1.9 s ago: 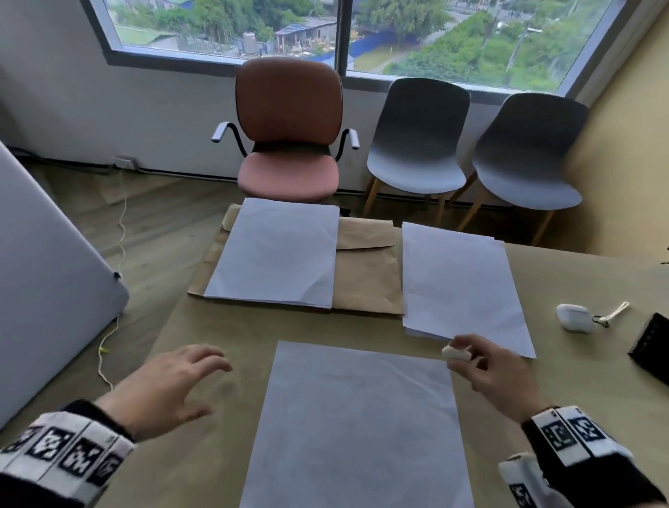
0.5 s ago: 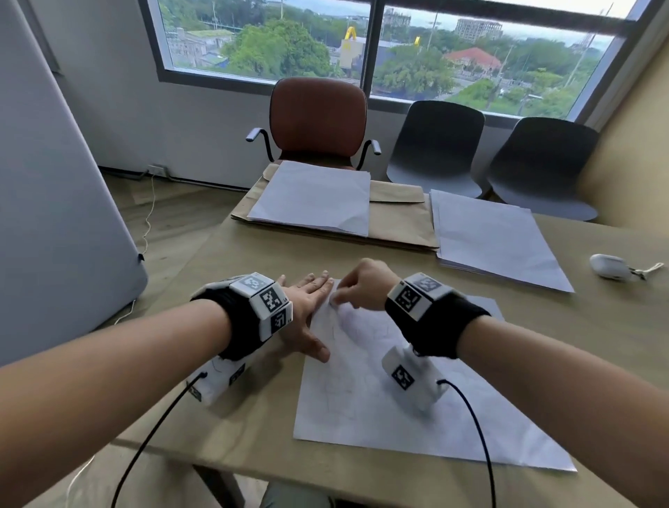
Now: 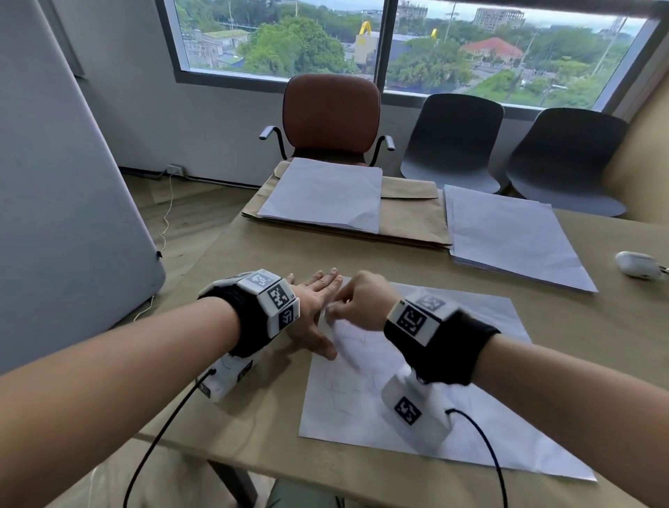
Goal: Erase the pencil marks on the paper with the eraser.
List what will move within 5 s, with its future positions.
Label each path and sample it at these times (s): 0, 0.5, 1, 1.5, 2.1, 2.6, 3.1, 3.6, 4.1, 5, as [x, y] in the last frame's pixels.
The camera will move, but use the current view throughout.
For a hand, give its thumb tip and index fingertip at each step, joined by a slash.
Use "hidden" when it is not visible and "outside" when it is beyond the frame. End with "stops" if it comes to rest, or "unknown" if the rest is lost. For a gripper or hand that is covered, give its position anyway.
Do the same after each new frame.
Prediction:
small white eraser: [329, 316] [338, 319] [344, 290] [345, 322] [349, 292] [357, 325] [342, 326] [346, 305] [353, 340] [357, 335]
right hand: [329, 308]/[332, 311] [335, 315]/[340, 316] [340, 287]/[340, 287] [335, 319]/[340, 324] [339, 291]/[340, 291] [345, 325]/[352, 335] [335, 321]/[335, 321] [336, 303]/[337, 309] [339, 340]/[347, 348] [351, 331]/[341, 336]

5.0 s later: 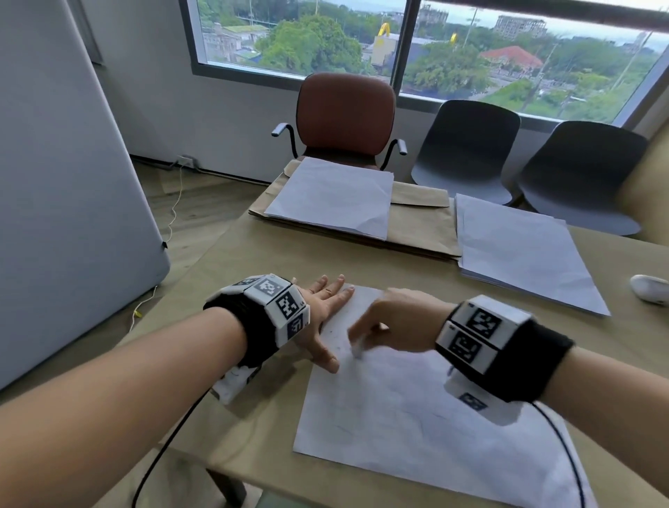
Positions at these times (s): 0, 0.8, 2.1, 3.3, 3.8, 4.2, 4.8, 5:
small white eraser: [359, 346] [364, 337] [373, 325] [398, 320] [399, 316] [388, 318] [387, 333] [388, 341]
left hand: [334, 369]/[351, 283] [348, 377]/[371, 291] [349, 378]/[368, 292] [351, 373]/[372, 291] [379, 379]/[391, 292] stops
right hand: [352, 341]/[342, 345] [364, 333]/[361, 339] [365, 322]/[369, 328] [392, 317]/[390, 324] [394, 313]/[404, 334] [382, 320]/[383, 329] [382, 329]/[392, 336] [381, 337]/[393, 356]

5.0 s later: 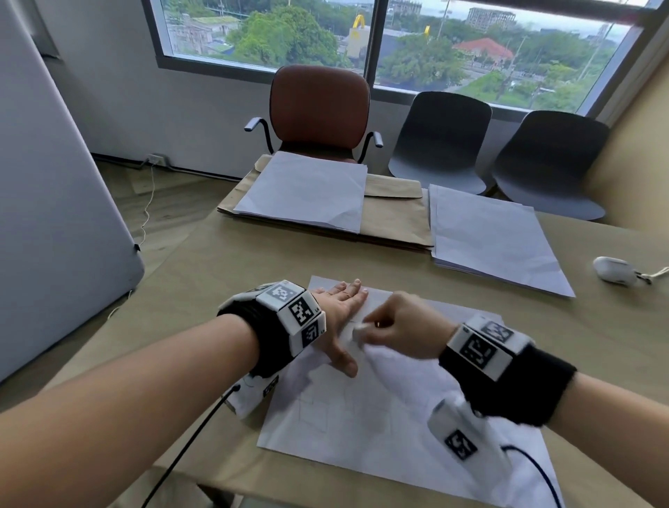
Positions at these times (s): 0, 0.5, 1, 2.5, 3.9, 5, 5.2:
small white eraser: [362, 334] [368, 356] [375, 313] [373, 356] [379, 329] [382, 323] [398, 363]
right hand: [355, 331]/[367, 349] [355, 357]/[371, 371] [365, 316]/[366, 318] [361, 355]/[382, 371] [369, 327]/[375, 332] [371, 323]/[374, 320] [390, 363]/[396, 368]

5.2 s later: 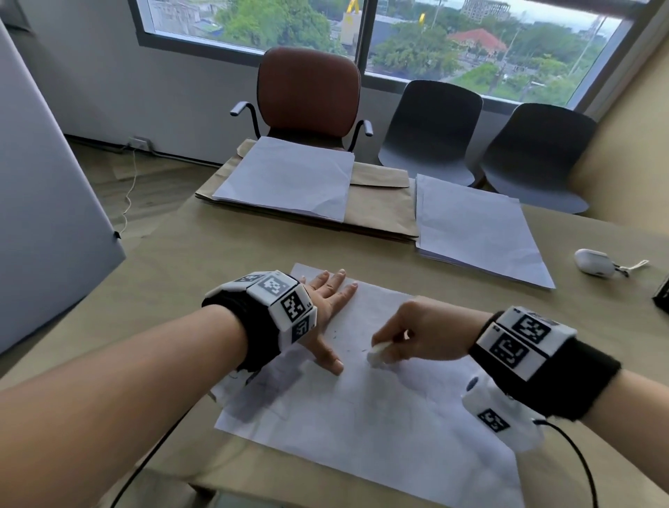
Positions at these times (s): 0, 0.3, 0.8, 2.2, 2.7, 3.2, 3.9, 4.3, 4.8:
small white eraser: [377, 354] [354, 314] [352, 345] [430, 296] [430, 297] [431, 297] [429, 297] [413, 296] [387, 304]
left hand: [336, 370]/[353, 280] [337, 369]/[352, 277] [338, 365]/[346, 273] [352, 381]/[353, 316] [275, 263]/[288, 261] [385, 357]/[388, 308] [312, 294]/[296, 286] [372, 355]/[378, 275] [374, 355]/[380, 275]
right hand: [368, 355]/[376, 359] [344, 312]/[352, 317] [342, 342]/[361, 350] [431, 294]/[423, 289] [431, 294]/[425, 293] [432, 294]/[425, 293] [426, 290]/[431, 288] [405, 296]/[409, 301] [382, 307]/[392, 315]

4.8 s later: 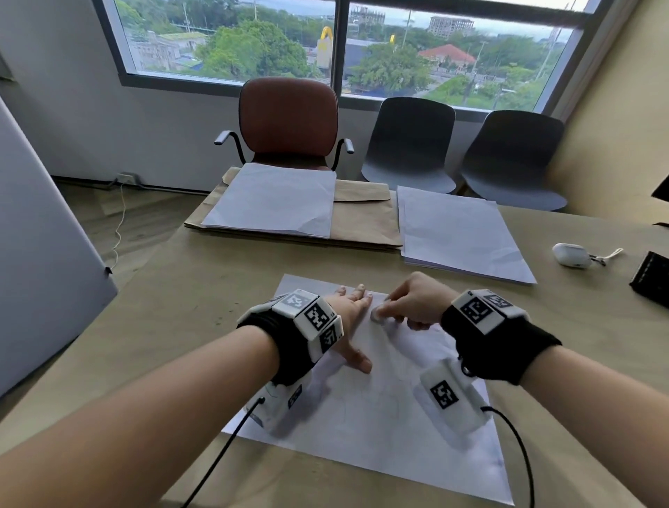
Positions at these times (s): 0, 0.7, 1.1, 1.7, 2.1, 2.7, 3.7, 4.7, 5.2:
small white eraser: [377, 313] [380, 312] [380, 307] [383, 321] [390, 316] [387, 333] [378, 354] [380, 316] [384, 328]
left hand: [369, 364]/[368, 285] [368, 367]/[369, 287] [369, 366]/[368, 287] [367, 368]/[368, 289] [367, 369]/[368, 289] [369, 368]/[368, 289] [363, 377]/[368, 288] [373, 381]/[370, 291] [372, 383]/[372, 292]
right hand: [373, 316]/[382, 324] [376, 314]/[385, 320] [377, 305]/[386, 314] [379, 321]/[388, 327] [385, 317]/[398, 321] [382, 330]/[390, 337] [369, 360]/[377, 363] [373, 316]/[383, 322] [377, 329]/[389, 333]

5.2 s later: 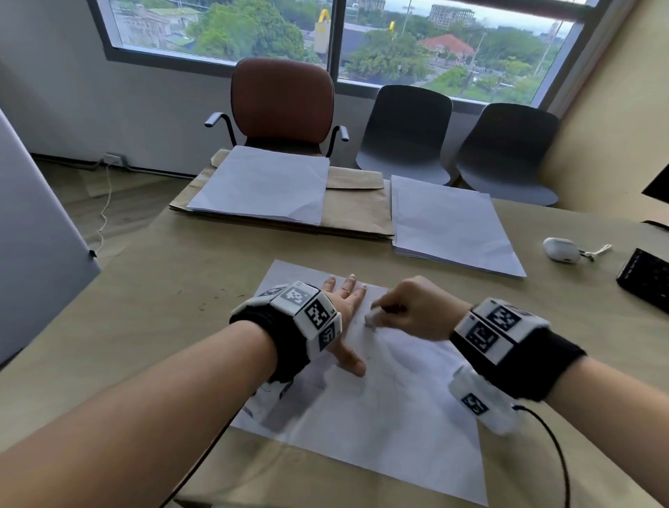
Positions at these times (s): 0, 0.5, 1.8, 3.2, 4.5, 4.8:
small white eraser: [373, 317] [379, 346] [396, 335] [414, 335] [482, 289] [446, 315]
white paper sheet with faint pencil marks: [358, 366] [358, 366] [364, 369] [360, 363] [356, 356] [351, 352]
left hand: [359, 372]/[362, 281] [358, 374]/[369, 285] [357, 377]/[372, 288] [360, 373]/[366, 285] [305, 367]/[326, 278] [341, 368]/[362, 282]
right hand: [366, 319]/[378, 323] [371, 346]/[376, 348] [388, 341]/[382, 340] [402, 335]/[404, 340] [485, 287]/[475, 287] [444, 310]/[435, 315]

